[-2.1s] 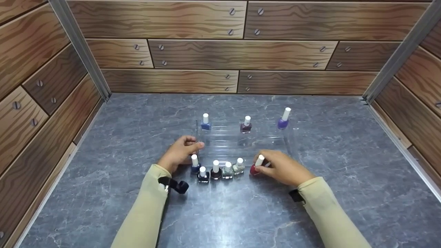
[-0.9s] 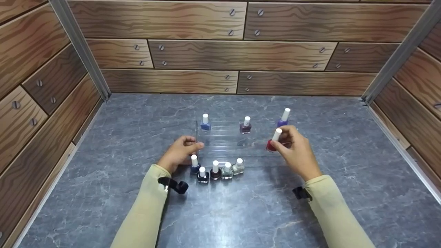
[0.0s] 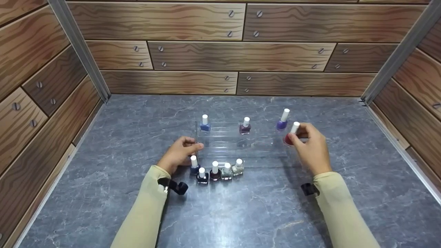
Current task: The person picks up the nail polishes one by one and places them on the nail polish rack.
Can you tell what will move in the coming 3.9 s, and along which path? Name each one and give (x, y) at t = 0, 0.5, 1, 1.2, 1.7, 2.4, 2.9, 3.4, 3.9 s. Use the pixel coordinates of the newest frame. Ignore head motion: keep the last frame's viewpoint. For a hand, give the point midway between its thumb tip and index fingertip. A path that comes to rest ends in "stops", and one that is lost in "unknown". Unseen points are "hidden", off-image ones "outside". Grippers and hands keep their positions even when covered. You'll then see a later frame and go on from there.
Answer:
right hand: (295, 134) (296, 136) (293, 138) (292, 139) (292, 139) (293, 136) (301, 132) (277, 151) (270, 159)

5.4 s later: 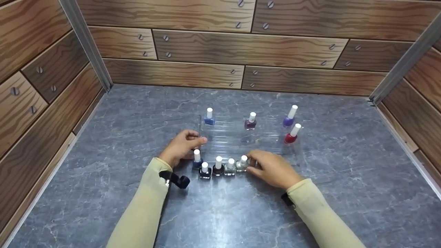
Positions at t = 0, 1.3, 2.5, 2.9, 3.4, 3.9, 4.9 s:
pale gold glitter nail polish bottle: (242, 164) (251, 169) stops
right hand: (252, 167) (256, 171) (262, 172) (259, 172) stops

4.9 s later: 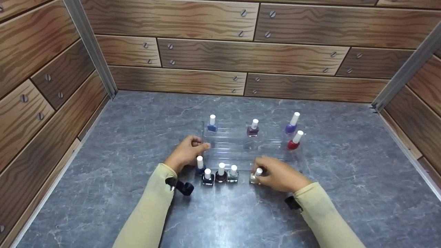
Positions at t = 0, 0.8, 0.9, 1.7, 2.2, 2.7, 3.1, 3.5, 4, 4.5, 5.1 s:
pale gold glitter nail polish bottle: (256, 176) (259, 160) (259, 155) (255, 143) stops
right hand: (260, 180) (264, 165) (265, 158) (263, 140) (260, 140) (258, 141) (260, 139) (280, 136) (282, 145) (242, 173) (238, 177)

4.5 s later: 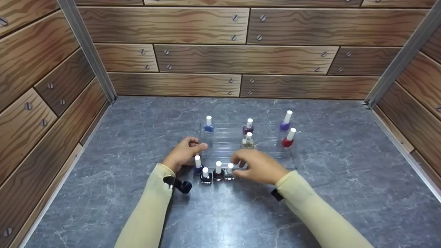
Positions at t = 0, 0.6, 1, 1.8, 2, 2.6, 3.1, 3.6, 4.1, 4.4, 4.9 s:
gray-green glitter nail polish bottle: (229, 172) (229, 172) (229, 172) (232, 155) (236, 145) (242, 132) (226, 132) (216, 137) (210, 139) stops
right hand: (239, 170) (235, 175) (235, 174) (238, 160) (241, 150) (247, 136) (232, 136) (222, 139) (217, 141) stops

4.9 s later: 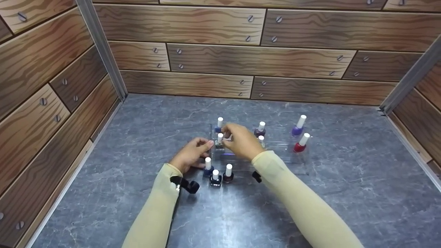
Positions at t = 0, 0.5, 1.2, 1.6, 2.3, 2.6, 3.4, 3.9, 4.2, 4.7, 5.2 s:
dark maroon round nail polish bottle: (228, 174) (228, 174) (228, 174) (228, 174) (228, 174) (228, 174) (235, 177) (241, 176) (256, 162) (301, 154) (305, 157)
right hand: (228, 141) (259, 146) (276, 168) (276, 173) (248, 175) (239, 175) (243, 181) (249, 180) (260, 168) (304, 158) (310, 161)

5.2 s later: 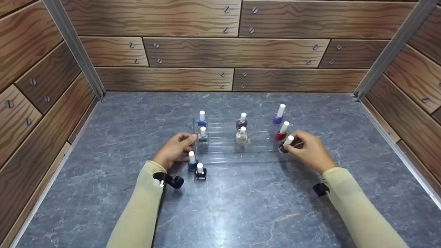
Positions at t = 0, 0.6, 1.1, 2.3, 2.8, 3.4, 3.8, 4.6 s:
right hand: (291, 148) (289, 149) (289, 148) (279, 152) (246, 160) (219, 169) (209, 173) (208, 172)

